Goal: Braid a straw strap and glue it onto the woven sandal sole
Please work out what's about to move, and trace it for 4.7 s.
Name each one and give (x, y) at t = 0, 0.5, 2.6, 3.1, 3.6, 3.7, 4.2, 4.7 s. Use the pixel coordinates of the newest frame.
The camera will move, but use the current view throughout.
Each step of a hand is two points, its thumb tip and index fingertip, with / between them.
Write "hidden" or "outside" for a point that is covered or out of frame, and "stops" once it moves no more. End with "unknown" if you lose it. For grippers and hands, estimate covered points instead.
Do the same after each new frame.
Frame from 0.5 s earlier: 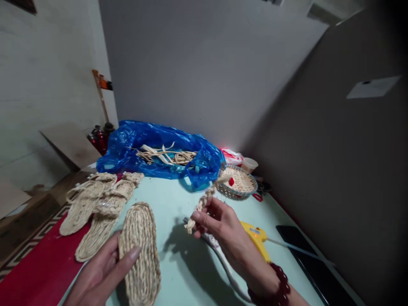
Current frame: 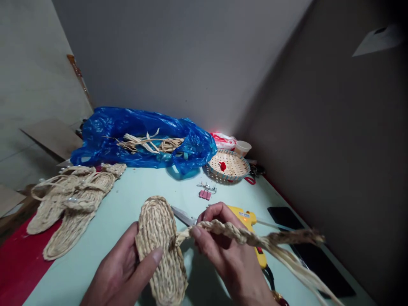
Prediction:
woven straw sandal sole: (162, 249) hidden (168, 249) (170, 255) (171, 261) (172, 262) (169, 269) (168, 261)
braided straw strap: (233, 232) (242, 241) (194, 300) (158, 295) outside (181, 303) (167, 297) (170, 271)
right hand: (192, 226)/(204, 229) (198, 230)/(208, 232) (201, 258)/(195, 264) (197, 263)/(188, 252) (193, 264)/(186, 264) (192, 263)/(186, 264) (188, 266)/(183, 271) (197, 260)/(190, 246)

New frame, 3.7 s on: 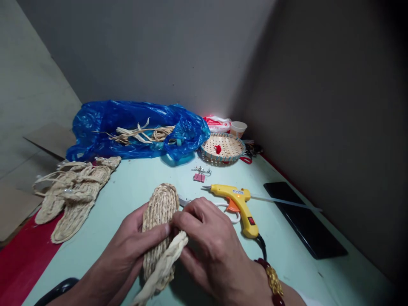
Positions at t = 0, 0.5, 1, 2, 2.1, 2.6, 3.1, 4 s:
woven straw sandal sole: (159, 235) (158, 241) (158, 235) (158, 224) (157, 225) (152, 235) (166, 274) (170, 265)
braided straw strap: (164, 265) (154, 262) (157, 241) (163, 208) (162, 209) (159, 219) (176, 259) (177, 264)
left hand: (178, 221)/(175, 203) (180, 221)/(177, 214) unknown
right hand: (179, 234)/(174, 236) (177, 237)/(172, 242) (177, 229)/(171, 218) (181, 220)/(188, 227) (180, 226)/(186, 232) (182, 237)/(179, 236) (177, 219)/(168, 222) (185, 229)/(183, 235)

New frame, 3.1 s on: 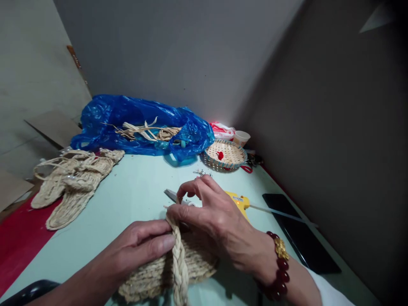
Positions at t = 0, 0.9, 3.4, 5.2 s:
woven straw sandal sole: (169, 268) (168, 262) (162, 258) (154, 260)
braided straw strap: (178, 255) (175, 262) (162, 254) (164, 280)
white-handled scissors: (190, 205) (190, 205) hidden (213, 269)
left hand: (187, 237)/(185, 236) (180, 236)/(185, 223) (174, 229)/(180, 237) (186, 249)/(188, 273)
right hand: (181, 216)/(171, 219) (187, 227)/(183, 233) unknown

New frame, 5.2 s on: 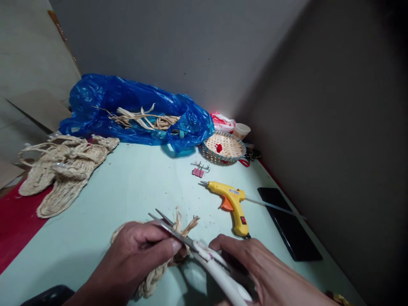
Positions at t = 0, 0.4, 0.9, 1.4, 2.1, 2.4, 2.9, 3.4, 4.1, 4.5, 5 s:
woven straw sandal sole: (150, 251) (151, 250) (149, 249) (160, 250) (156, 257) (151, 267) (152, 269) (151, 266) (153, 262) (159, 262) (154, 248)
braided straw strap: (159, 269) (156, 271) (152, 276) (156, 265) (152, 268) (156, 275) (166, 270) (158, 292) (167, 281) (162, 275) (146, 241)
white-handled scissors: (207, 258) (206, 256) (207, 257) (197, 206) (188, 187) stops
left hand: (182, 240)/(183, 263) (182, 237)/(181, 259) (182, 240)/(181, 261) (185, 228)/(181, 221) (176, 227)/(165, 229) (161, 224)/(163, 235) (148, 239)/(155, 235) (140, 264)/(148, 265) (148, 257)/(166, 247) (165, 247)/(163, 260) (163, 232)/(156, 235)
right hand: outside/(212, 265) (232, 291)/(206, 264) (221, 299)/(217, 291) (213, 226)/(206, 211) (183, 246)/(167, 225) (172, 260)/(159, 240) (179, 249)/(165, 236) (172, 269)/(160, 260) (172, 269)/(156, 258) (174, 258)/(159, 250) (193, 220)/(187, 213)

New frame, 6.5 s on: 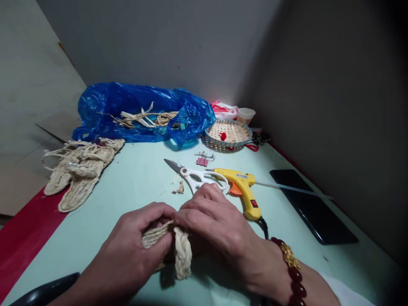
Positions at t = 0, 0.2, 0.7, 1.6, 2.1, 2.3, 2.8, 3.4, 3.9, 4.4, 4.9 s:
woven straw sandal sole: (168, 241) (169, 240) (158, 234) (158, 213) (162, 211) (166, 217) (173, 221) (169, 221) (167, 232) (165, 220) (167, 229)
braided straw strap: (182, 252) (178, 248) (170, 238) (159, 206) (160, 205) (165, 211) (160, 238) (172, 226) hidden hidden hidden
left hand: (171, 231)/(184, 226) (171, 227)/(182, 227) (168, 214)/(171, 215) (161, 199)/(149, 189) (157, 193)/(142, 185) (163, 195)/(150, 187) unknown
right hand: (186, 225)/(173, 225) (184, 226)/(169, 222) (181, 245)/(158, 237) (171, 226)/(180, 188) (181, 213)/(178, 190) (184, 197)/(176, 205) (172, 217)/(173, 215) (190, 212)/(187, 207) (183, 228)/(175, 227) (189, 225)/(174, 223) (183, 234)/(169, 228)

